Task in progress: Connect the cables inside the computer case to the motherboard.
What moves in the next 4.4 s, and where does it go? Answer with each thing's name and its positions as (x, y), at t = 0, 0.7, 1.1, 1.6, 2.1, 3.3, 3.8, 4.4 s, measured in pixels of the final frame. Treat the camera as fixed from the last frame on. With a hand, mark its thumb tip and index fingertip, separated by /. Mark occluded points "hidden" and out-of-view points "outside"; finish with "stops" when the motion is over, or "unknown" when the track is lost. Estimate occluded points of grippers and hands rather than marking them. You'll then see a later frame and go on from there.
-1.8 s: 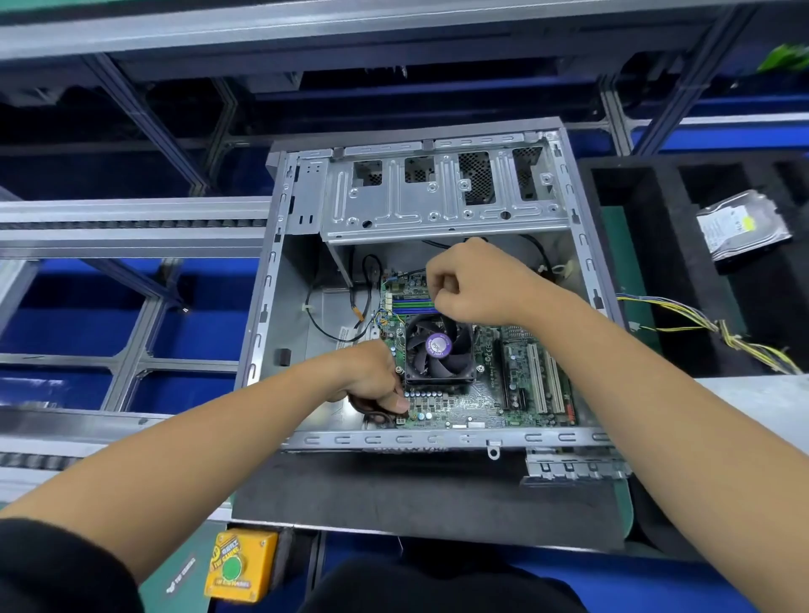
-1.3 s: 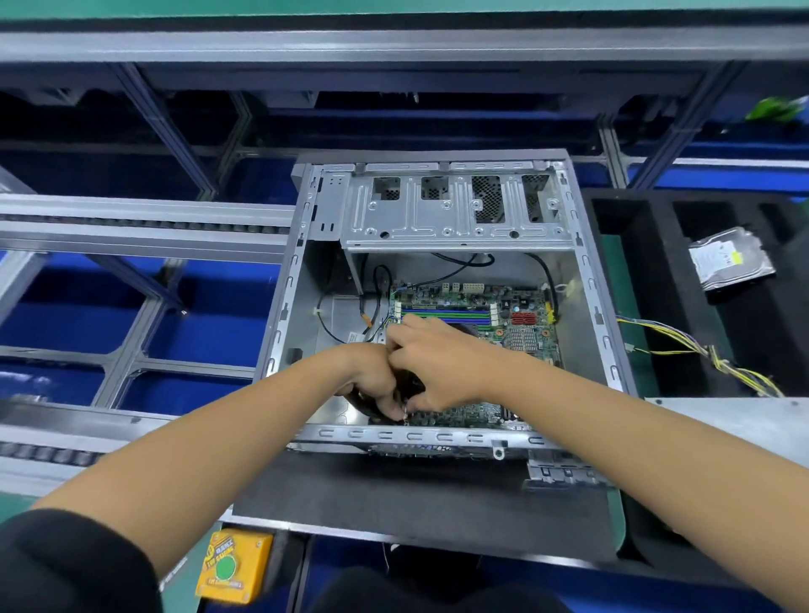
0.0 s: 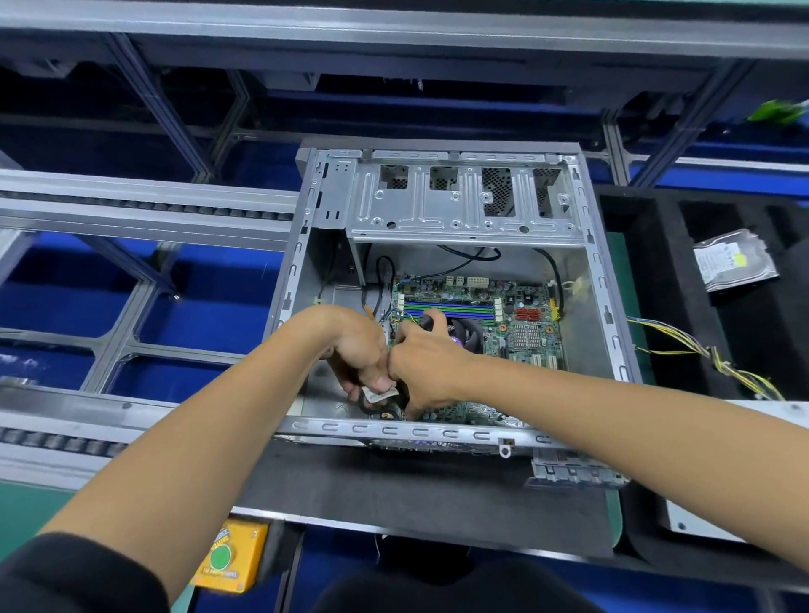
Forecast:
left hand: (381, 387)/(378, 388) (370, 381)/(376, 387) (359, 409)/(368, 409) (357, 408)/(370, 407) (359, 404)/(369, 402) (355, 403)/(364, 403) (356, 354)/(374, 363) (353, 398)/(372, 394)
right hand: (408, 405)/(410, 386) (402, 406)/(396, 393) (397, 414)/(405, 395) (400, 412)/(406, 394) (404, 408)/(411, 391) (408, 389)/(404, 388) (423, 382)/(415, 385) (406, 400)/(407, 381)

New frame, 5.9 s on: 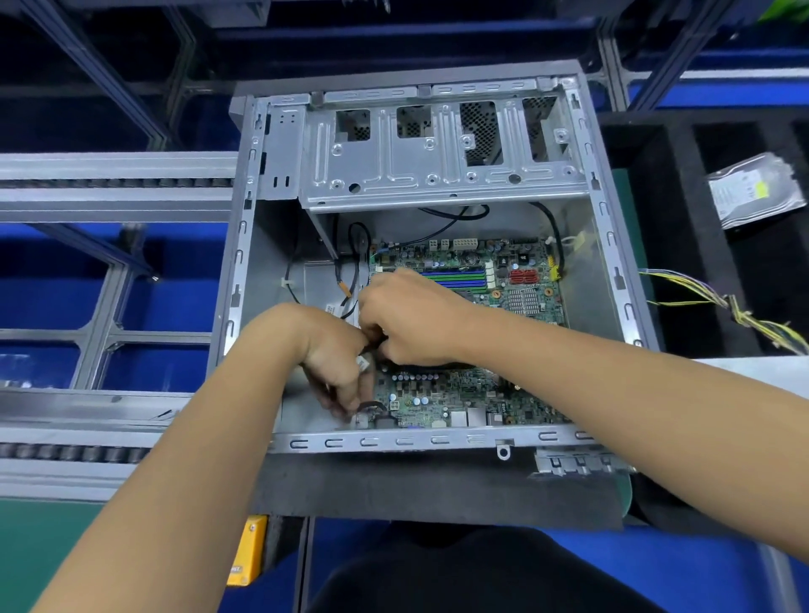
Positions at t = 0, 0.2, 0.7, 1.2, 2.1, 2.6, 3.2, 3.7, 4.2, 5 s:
short black cable with white label: (365, 364) (371, 367) (373, 362) (339, 367) (366, 386) (363, 388) (359, 391) (364, 386) (369, 385) (368, 391)
left hand: (348, 402)/(365, 400) (366, 406)/(386, 395) (374, 407)/(397, 405) (375, 342)/(371, 350) (342, 284)/(357, 296) stops
right hand: (384, 333)/(386, 335) (388, 333)/(393, 337) (394, 331)/(392, 339) (376, 343)/(367, 329) (394, 393)/(391, 380) unknown

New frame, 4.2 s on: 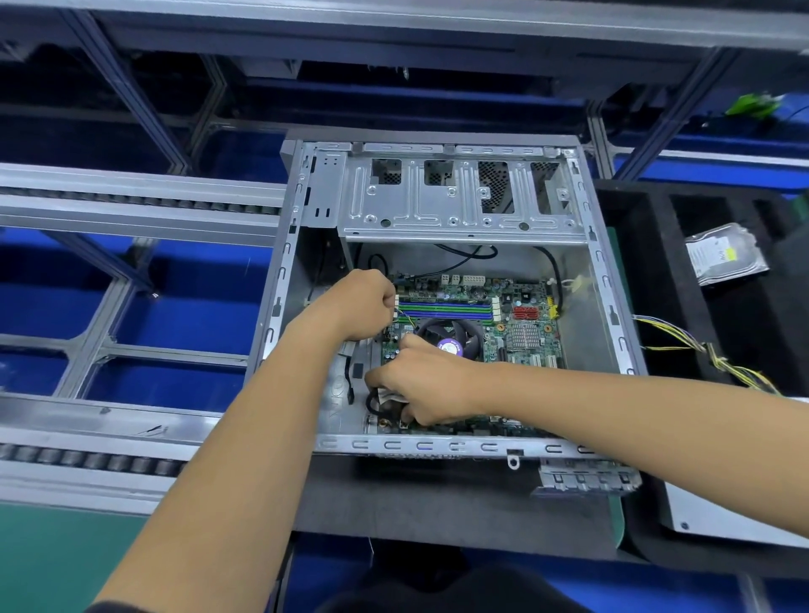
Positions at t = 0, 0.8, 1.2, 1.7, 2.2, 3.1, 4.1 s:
short black cable with white label: (382, 401) (381, 407) (380, 409) (383, 409) (390, 410) (392, 411) (380, 381)
right hand: (413, 387)/(384, 380) (413, 397)/(388, 388) (414, 390)/(381, 384) (406, 403)/(392, 391) (400, 413)/(411, 397) (425, 391)/(419, 393) (398, 380)/(388, 383)

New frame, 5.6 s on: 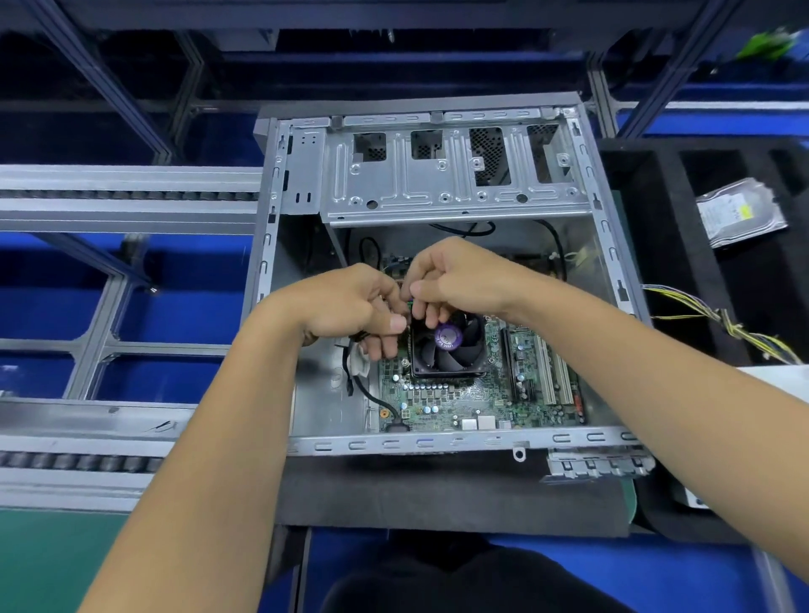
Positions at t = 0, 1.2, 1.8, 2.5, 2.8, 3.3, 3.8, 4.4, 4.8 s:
short black cable with white label: (356, 367) (362, 359) (364, 358) (359, 358) (361, 358) (376, 391) (385, 397) (394, 408) (400, 371)
left hand: (402, 324)/(400, 322) (394, 330)/(389, 309) (389, 294)/(389, 282) (385, 319)/(408, 303) (398, 325)/(401, 313) (400, 378)/(427, 390) (417, 404)/(433, 403) (433, 400)/(444, 396) (382, 286)/(390, 296)
right hand: (420, 288)/(409, 299) (401, 306)/(413, 310) (412, 265)/(421, 275) (413, 270)/(421, 278) (410, 271)/(418, 279) (412, 266)/(420, 275) (411, 267)/(422, 275) (433, 277)/(439, 286) (438, 286)/(446, 295)

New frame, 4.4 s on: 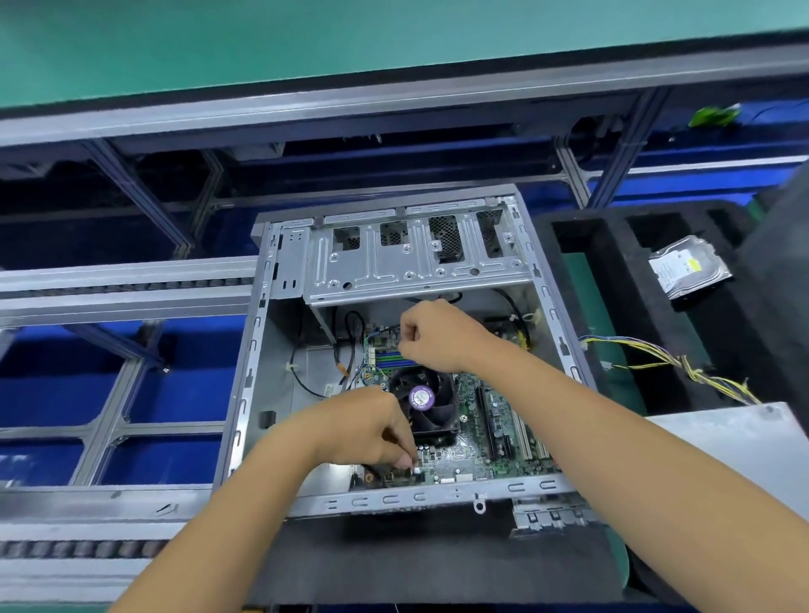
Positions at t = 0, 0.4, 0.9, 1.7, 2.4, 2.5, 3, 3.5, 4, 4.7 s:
short black cable with white label: (374, 470) (378, 433) (378, 433) (378, 433) (378, 433) (378, 433) (378, 433) (378, 433) hidden hidden
long thin black cable with white tag: (322, 393) (322, 393) (333, 418) (374, 339) (430, 359) (428, 350) (420, 314) (345, 350) (346, 339) (346, 339)
left hand: (408, 459)/(419, 455) (358, 354)/(365, 363) (344, 388)/(333, 367) (372, 318)/(374, 320) (437, 375)/(448, 330) (448, 373)/(449, 330) (419, 330)/(401, 339) (449, 337)/(456, 335) (502, 314)/(492, 324) (500, 316)/(500, 319)
right hand: (404, 343)/(410, 351) (409, 350)/(416, 359) (416, 341)/(423, 352) (367, 356)/(368, 345) (427, 333)/(406, 334) (432, 339)/(411, 339) (461, 296)/(443, 303) (510, 234)/(489, 236) (506, 235)/(491, 245) (508, 236)/(493, 245)

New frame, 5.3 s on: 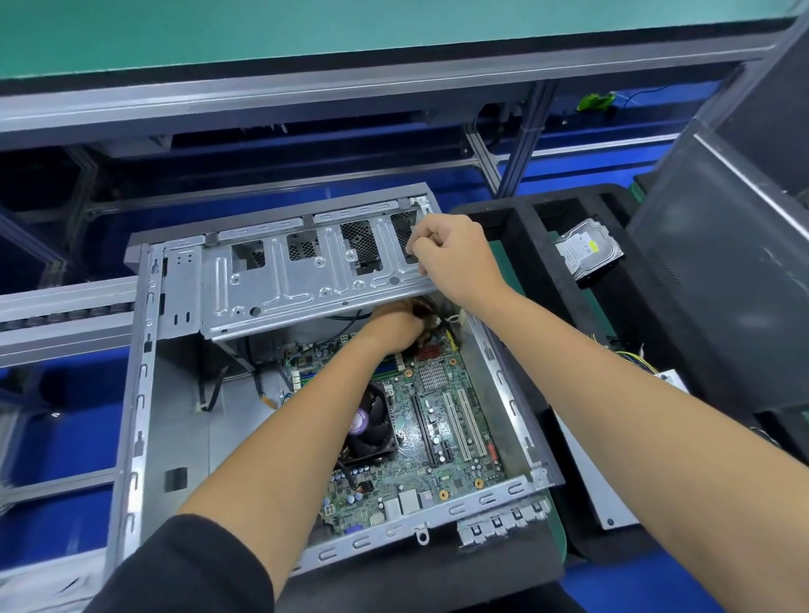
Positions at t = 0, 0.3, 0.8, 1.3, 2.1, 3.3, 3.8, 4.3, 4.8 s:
long thin black cable with white tag: (263, 369) (262, 370) (263, 370) (269, 375) (265, 376) (265, 378) (263, 375) (264, 376) (365, 366)
left hand: (430, 318)/(423, 318) (432, 321)/(427, 319) (429, 322)/(420, 331) (421, 322)/(421, 330) (421, 319)/(415, 331) (426, 324)/(425, 330) (430, 317)/(427, 322) (428, 325)/(424, 322) (300, 367)/(311, 363)

